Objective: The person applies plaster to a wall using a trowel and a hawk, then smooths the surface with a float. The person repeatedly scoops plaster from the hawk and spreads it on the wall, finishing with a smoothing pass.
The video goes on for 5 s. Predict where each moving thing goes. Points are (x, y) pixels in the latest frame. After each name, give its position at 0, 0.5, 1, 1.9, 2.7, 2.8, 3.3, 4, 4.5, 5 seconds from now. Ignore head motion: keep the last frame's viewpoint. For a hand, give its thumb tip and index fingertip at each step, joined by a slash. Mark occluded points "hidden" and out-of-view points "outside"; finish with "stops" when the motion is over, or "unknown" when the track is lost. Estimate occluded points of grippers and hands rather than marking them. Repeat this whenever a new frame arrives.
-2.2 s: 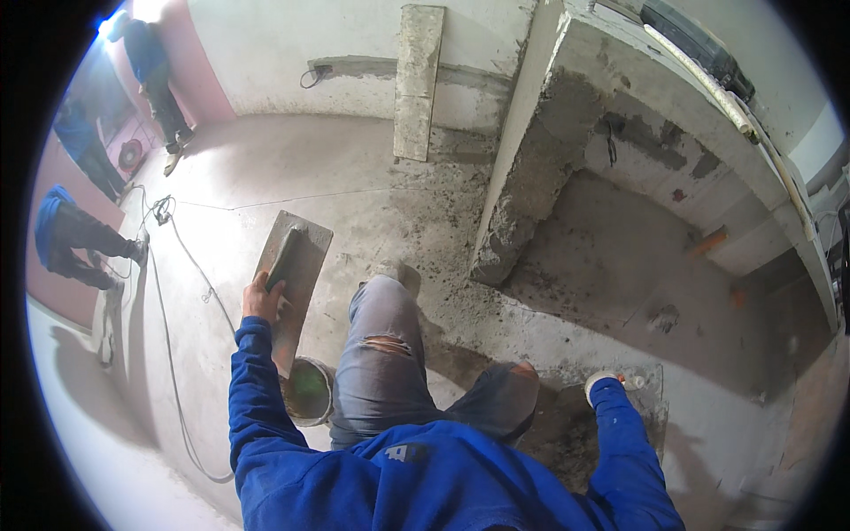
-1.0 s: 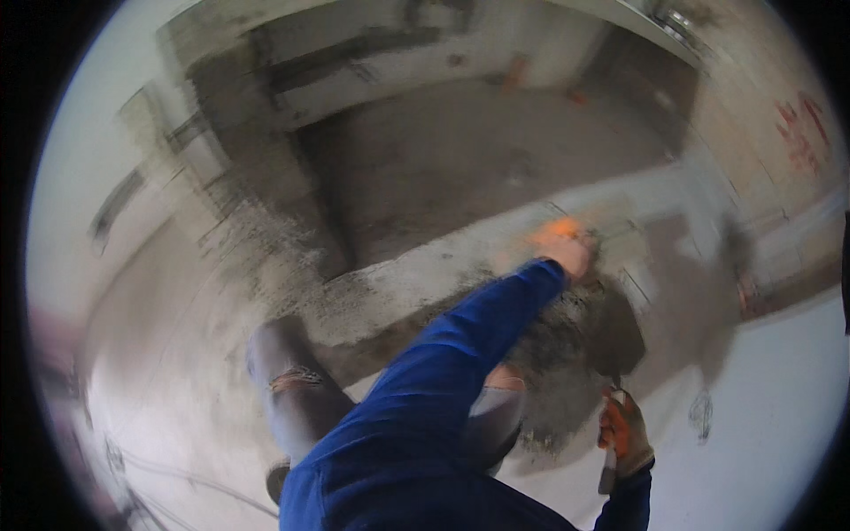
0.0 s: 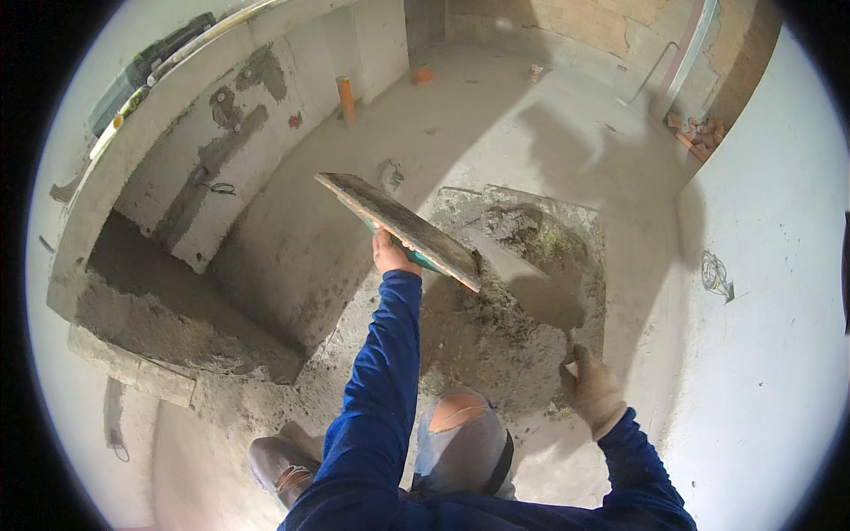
rectangular float with green handle: (401, 230) (389, 246) (219, 529) outside (200, 519) (201, 495) (214, 479) (262, 450) (231, 432) (183, 399)
pointed brick trowel: (563, 319) (546, 345) hidden hidden hidden hidden hidden hidden hidden hidden
left hand: (374, 224)/(389, 219) (371, 241)/(370, 248) outside outside (200, 527)/outside (204, 506)/(211, 512) (225, 497)/(226, 495) outside outside outside
right hand: (564, 371)/(573, 357) (553, 372)/(556, 369) (515, 307)/(518, 318) (450, 307)/(456, 307) (348, 329)/(339, 320) (285, 375)/(271, 366) (227, 466)/(207, 459) (255, 441)/(253, 434) (222, 426)/(229, 420) (173, 386)/(182, 379)

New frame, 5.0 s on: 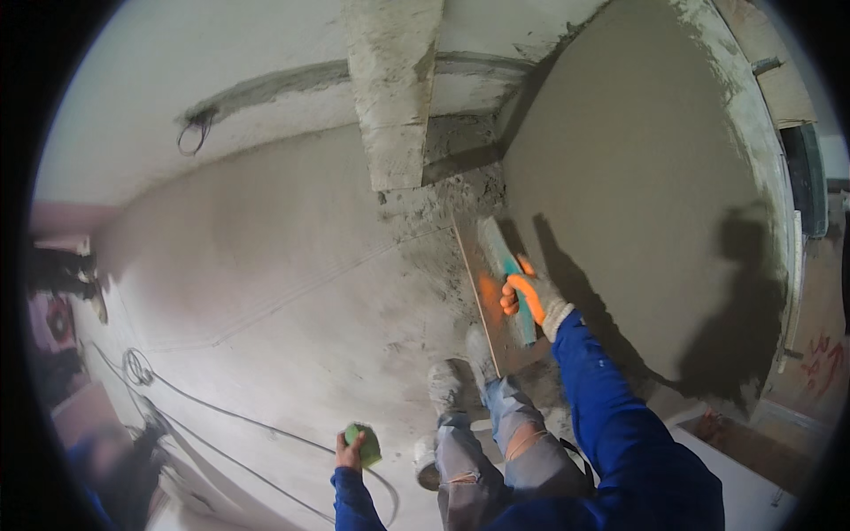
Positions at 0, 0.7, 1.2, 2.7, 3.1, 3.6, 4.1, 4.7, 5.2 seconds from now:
rectangular float with green handle: (499, 292) (510, 351) (508, 249) (518, 242) (514, 170) (534, 299) (510, 186) (521, 309) (516, 241)
green sponge: (363, 445) (464, 182) (410, 214) (389, 211) (383, 213) (392, 218) (387, 214) (383, 225) (385, 213)
left hand: (363, 434)/(355, 429) (462, 187)/(457, 181) (405, 222)/(406, 212) (383, 228)/(387, 214) (376, 230)/(381, 214) (383, 235)/(392, 219) (378, 228)/(386, 213) (374, 235)/(383, 222) (377, 224)/(385, 210)
right hand: (510, 276)/(505, 262) (508, 345)/(515, 337) (486, 250)/(498, 241) (497, 229)/(509, 214) (488, 160)/(499, 151) (513, 295)/(524, 287) (490, 181)/(497, 183) (508, 296)/(511, 296) (493, 239)/(502, 234)

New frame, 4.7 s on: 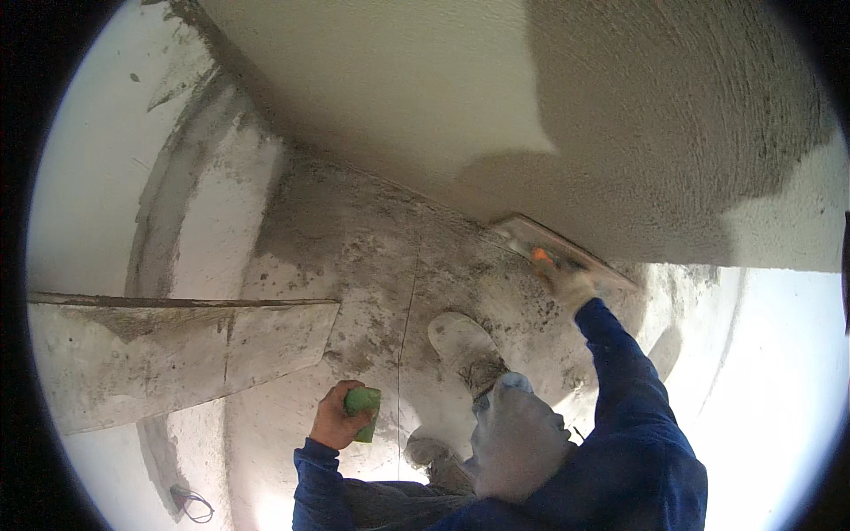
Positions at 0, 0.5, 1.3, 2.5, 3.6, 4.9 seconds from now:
rectangular float with green handle: (562, 255) (477, 208) (549, 314) (352, 189) (381, 153) (379, 151)
green sponge: (363, 413) (350, 397) (360, 338) (333, 431) (345, 475) (343, 473)
left hand: (371, 411)/(360, 387) (360, 396)/(347, 372) (354, 325)/(351, 313) (333, 426)/(318, 408) (351, 476)/(328, 450) (350, 473)/(327, 449)
right hand: (538, 262)/(538, 252) (458, 239)/(457, 219) (542, 332)/(552, 299) (332, 223)/(326, 196) (363, 186)/(351, 162) (357, 188)/(357, 174)

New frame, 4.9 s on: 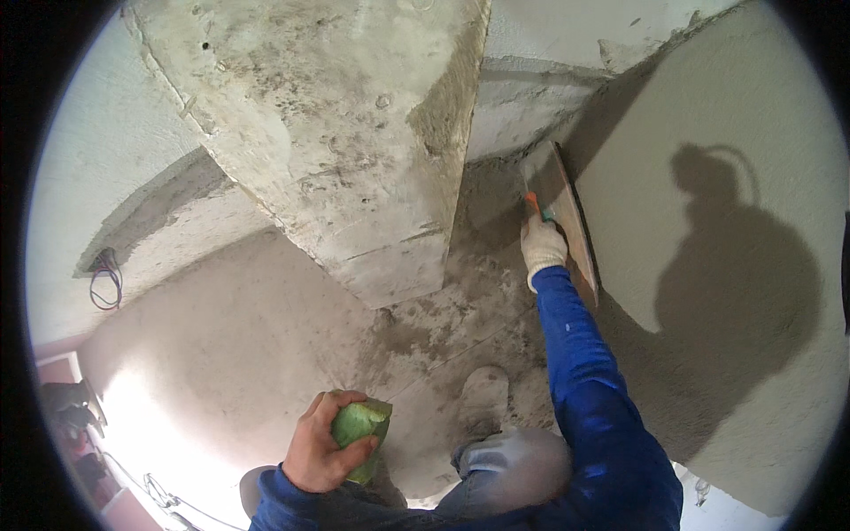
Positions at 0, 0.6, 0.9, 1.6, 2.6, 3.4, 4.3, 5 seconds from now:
rectangular float with green handle: (564, 223) (592, 217) (576, 243) (598, 208) (565, 229) (562, 234) (570, 322) (588, 420)
green sponge: (360, 437) (351, 449) (351, 443) (363, 446) (359, 420) (348, 408) (381, 395) (411, 396)
left hand: (371, 444)/(359, 402) (365, 458)/(351, 414) (364, 454)/(352, 410) (375, 458)/(366, 413) (368, 425)/(363, 386) (357, 413)/(351, 377) (384, 399)/(392, 370) (421, 402)/(426, 371)
right hand: (525, 226)/(533, 217) (550, 218)/(563, 196) (544, 248)/(550, 221) (562, 205)/(574, 188) (534, 236)/(543, 229) (514, 232)/(529, 232) (538, 333)/(551, 327) (563, 431)/(572, 416)

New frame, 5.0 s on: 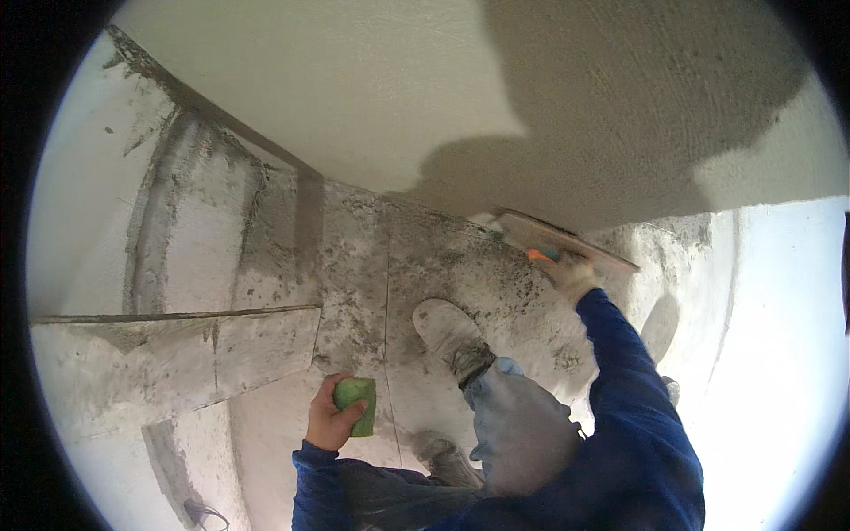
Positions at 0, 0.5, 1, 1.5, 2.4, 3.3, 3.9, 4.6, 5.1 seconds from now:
rectangular float with green handle: (564, 244) (642, 387) (618, 345) (595, 334) (492, 217) (497, 184) (482, 205) (544, 227) (483, 210)
green sponge: (355, 405) (439, 332) (424, 337) (412, 333) (393, 456) (419, 466) (416, 460) (410, 486) (418, 471)
left hand: (363, 402)/(349, 378) (445, 329)/(431, 299) (438, 333)/(421, 306) (422, 320)/(403, 295) (399, 457)/(367, 427) (433, 473)/(389, 437) (429, 464)/(390, 431) (426, 492)/(383, 457) (432, 474)/(388, 442)
right hand: (553, 277)/(548, 256) (623, 402)/(631, 384) (604, 359)/(617, 336) (570, 360)/(575, 335) (473, 245)/(464, 228) (472, 227)/(466, 195) (460, 239)/(453, 210) (525, 253)/(517, 227) (459, 238)/(460, 224)

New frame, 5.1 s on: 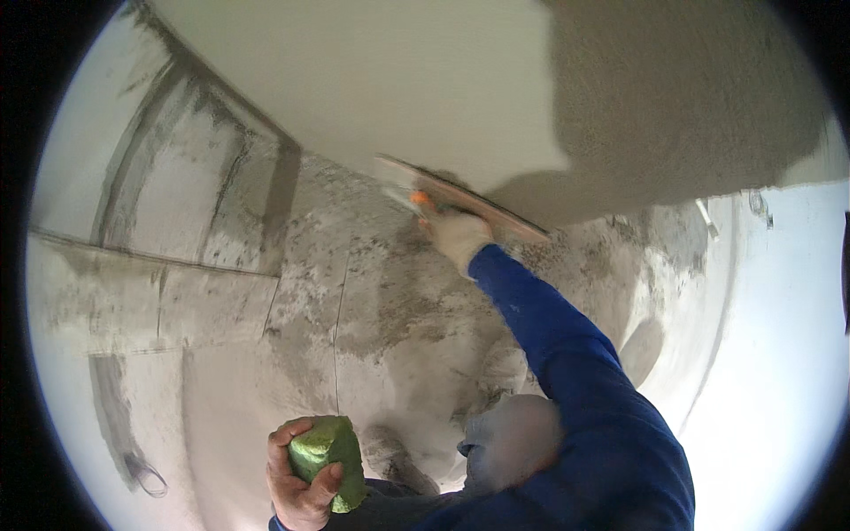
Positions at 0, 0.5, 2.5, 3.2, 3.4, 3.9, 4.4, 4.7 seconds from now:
rectangular float with green handle: (460, 200) (494, 222) (512, 223) (450, 193) (507, 222) (463, 135) (461, 204) (588, 190)
green sponge: (328, 461) (334, 429) (334, 456) (333, 469) (337, 457) (338, 432) (342, 440) (339, 450)
left hand: (341, 467)/(303, 422) (345, 433)/(315, 391) (349, 466)/(316, 417) (355, 478)/(315, 431) (353, 467)/(320, 421) (348, 443)/(323, 393) (359, 448)/(327, 401) (352, 456)/(326, 410)
right hand: (430, 226)/(435, 212) (465, 247)/(467, 230) (515, 240)/(500, 227) (422, 222)/(414, 187) (485, 250)/(479, 221) (422, 197)/(404, 151) (433, 234)/(429, 200) (554, 232)/(573, 185)

